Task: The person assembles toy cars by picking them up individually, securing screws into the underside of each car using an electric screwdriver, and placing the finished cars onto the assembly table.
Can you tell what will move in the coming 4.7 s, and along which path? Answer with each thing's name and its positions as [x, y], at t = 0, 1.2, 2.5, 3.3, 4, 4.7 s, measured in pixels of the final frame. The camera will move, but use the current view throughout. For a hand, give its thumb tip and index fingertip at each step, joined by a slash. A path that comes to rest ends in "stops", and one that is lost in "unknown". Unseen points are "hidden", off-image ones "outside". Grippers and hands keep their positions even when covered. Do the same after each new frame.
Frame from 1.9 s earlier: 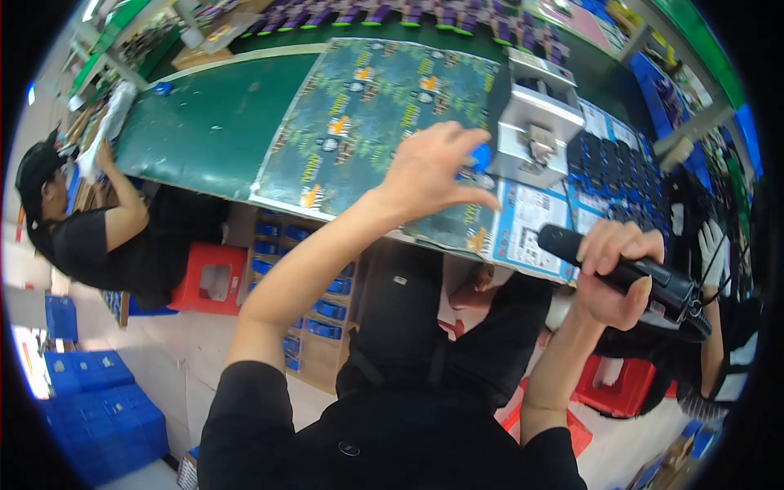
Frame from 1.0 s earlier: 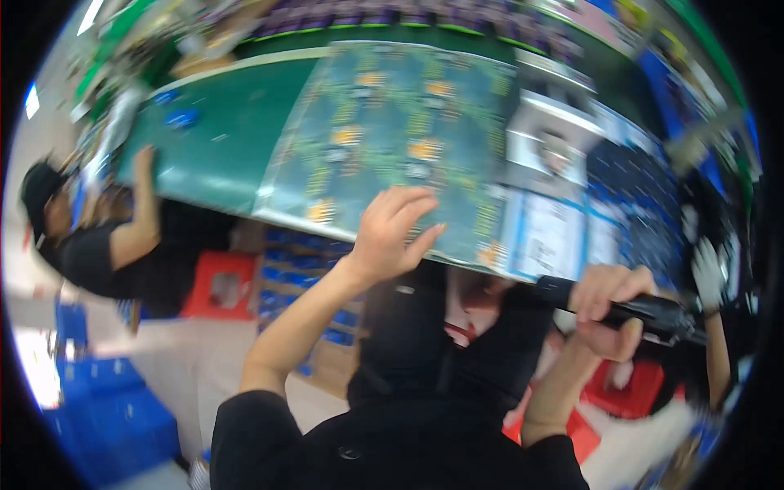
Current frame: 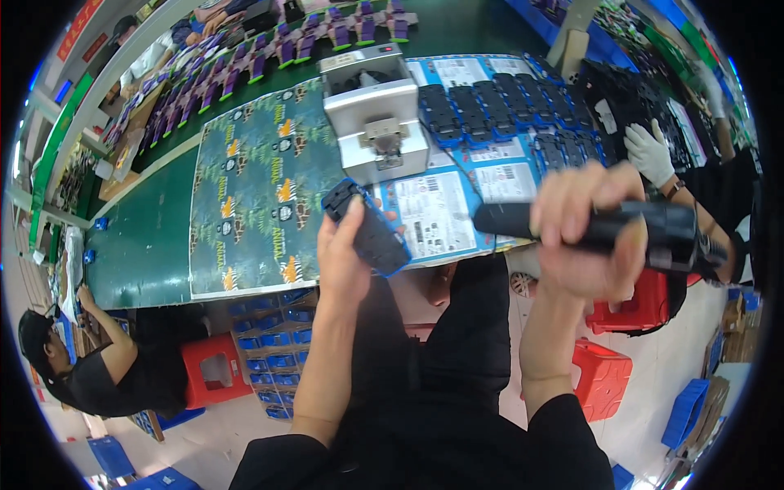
black electric screwdriver: [588, 228] [358, 191] [408, 104] [362, 235] [337, 255] [475, 266]
blue toy car: [366, 228] [241, 260] [253, 244] [254, 250] [241, 246] [239, 236]
left hand: [362, 204]/[364, 196] [364, 217]/[363, 209] [330, 224]/[327, 196] [339, 227]/[327, 196] [340, 224]/[336, 200] [306, 252]/[293, 192]
right hand: [636, 232]/[597, 192] [359, 171]/[347, 158] [373, 76]/[390, 81] [357, 227]/[347, 218] [310, 296]/[330, 255] [494, 275]/[478, 238]

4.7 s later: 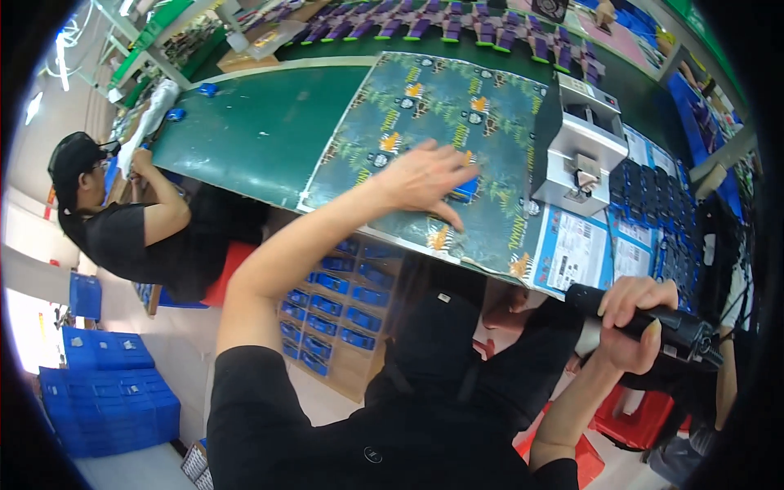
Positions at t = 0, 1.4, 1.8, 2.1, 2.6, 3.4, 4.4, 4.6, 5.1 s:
black electric screwdriver: [639, 318] [670, 353] [690, 277] [652, 170] [657, 216] [609, 215] [662, 176] [651, 162] [623, 251]
blue toy car: [461, 186] [189, 108] stops
blue toy car: hidden [639, 267] [498, 228] [495, 228] [506, 236] [505, 245] [492, 220] stops
left hand: [455, 227]/[470, 166] [650, 269]/[641, 241] [501, 192]/[511, 202] [495, 196]/[502, 200] [518, 214]/[520, 208] [523, 233]/[524, 216] [503, 219]/[500, 191] [505, 220]/[501, 186] [512, 220]/[500, 185]
right hand: [653, 331]/[646, 300] [645, 354]/[653, 333] [704, 263]/[693, 254] [638, 133]/[638, 143] [688, 195]/[664, 187] [585, 195]/[589, 193] [653, 139]/[653, 144] [632, 126]/[631, 137] [640, 245]/[617, 233]

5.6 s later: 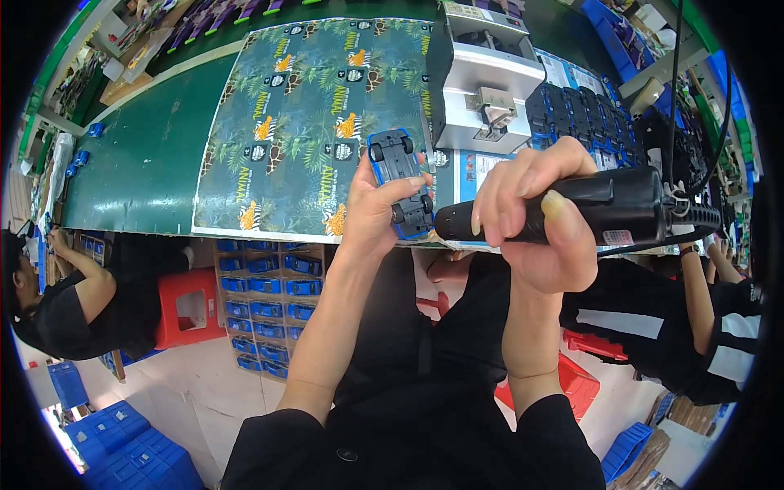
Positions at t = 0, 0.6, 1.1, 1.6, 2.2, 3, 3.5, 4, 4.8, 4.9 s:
black electric screwdriver: [554, 211] [537, 219] [511, 223] [524, 245] [596, 259] [619, 294] [662, 270] [583, 78] [555, 150] [535, 156]
blue toy car: [402, 185] [404, 185] [404, 183] [404, 185] [263, 158] hidden hidden hidden hidden hidden
blue toy car: hidden hidden hidden hidden hidden [597, 167] [477, 181] [409, 192] [423, 206] [422, 207]
left hand: [419, 183]/[400, 144] [423, 182]/[404, 144] [423, 180]/[407, 146] [414, 169]/[410, 148] [278, 197]/[271, 133] [618, 186]/[594, 168] [483, 159]/[478, 148] [407, 160]/[416, 159] [434, 178]/[439, 167] [435, 181]/[437, 170]
right hand: [553, 207]/[527, 184] [559, 229]/[527, 194] [479, 276]/[495, 224] [497, 282]/[506, 234] [602, 260]/[589, 237] [598, 331]/[604, 307] [661, 269]/[644, 248] [542, 33]/[546, 50] [550, 118]/[533, 118] [510, 121]/[508, 126]

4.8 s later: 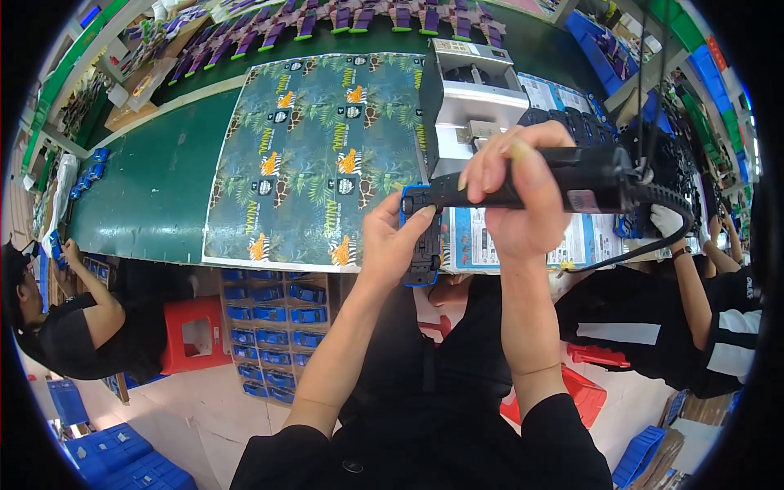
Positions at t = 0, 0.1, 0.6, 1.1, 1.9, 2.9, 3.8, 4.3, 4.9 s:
black electric screwdriver: [533, 180] [515, 187] [522, 203] [599, 145] [554, 225] [513, 258] [575, 283] [612, 321] [646, 310]
blue toy car: [420, 235] [419, 236] [420, 238] [381, 211] [399, 212] [398, 214] [171, 165] hidden hidden
left hand: [429, 208]/[433, 198] [430, 211]/[432, 201] [432, 214]/[434, 203] [380, 200]/[380, 177] [412, 208]/[399, 176] [408, 208]/[398, 178] [247, 202]/[227, 161] [609, 209]/[596, 192] [598, 225]/[587, 193]
right hand: [527, 152]/[512, 153] [492, 158]/[491, 162] [504, 191]/[502, 182] [613, 110]/[603, 112] [575, 209]/[540, 206] [444, 277]/[463, 247] [597, 296]/[572, 262] [582, 366]/[586, 334] [626, 333]/[620, 308]

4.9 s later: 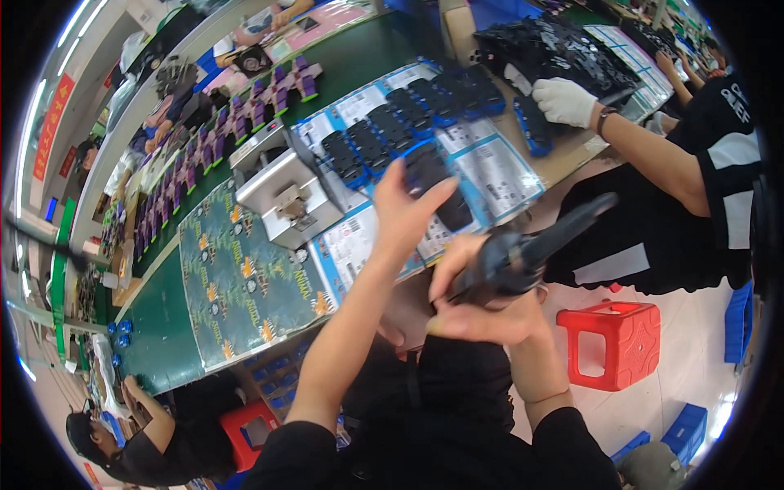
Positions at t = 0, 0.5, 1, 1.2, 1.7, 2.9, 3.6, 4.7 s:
black electric screwdriver: [492, 269] [255, 185] [271, 203] [256, 247] [252, 270] [249, 177] [263, 287] [273, 309]
blue toy car: [437, 186] [284, 297] [297, 294] [298, 294] [301, 299] [281, 289] [285, 284] [257, 259]
left hand: [454, 187]/[430, 163] [275, 283]/[280, 278] [289, 278]/[291, 267] [293, 278]/[294, 268] [300, 283]/[296, 269] [287, 288]/[273, 264] [289, 283]/[273, 261] [281, 266]/[250, 238]
right hand: [436, 324]/[439, 290] [223, 184]/[240, 188] [248, 175]/[258, 190] [247, 214]/[243, 223] [232, 277]/[243, 260] [218, 179]/[235, 182] [245, 289]/[253, 279] [274, 329]/[274, 289]

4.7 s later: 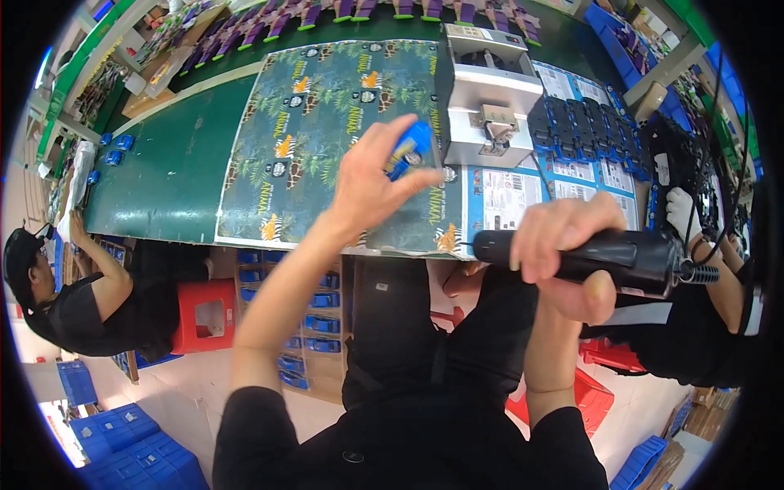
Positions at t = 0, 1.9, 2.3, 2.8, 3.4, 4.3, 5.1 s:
black electric screwdriver: [578, 257] [654, 167] [558, 90] [575, 161] [562, 175] [548, 199] [554, 82]
blue toy car: hidden [447, 215] [420, 208] [431, 214] [432, 218] [435, 223] [406, 198]
left hand: [438, 175]/[413, 121] [457, 211]/[457, 190] [422, 183]/[428, 179] [439, 191]/[440, 181] [447, 196]/[445, 183] [448, 204]/[446, 185] [419, 193]/[406, 163]
right hand: [595, 287]/[574, 232] [666, 161]/[651, 152] [522, 51]/[527, 69] [597, 131]/[565, 127] [570, 158]/[542, 137] [497, 187]/[509, 169] [508, 58]/[515, 76]

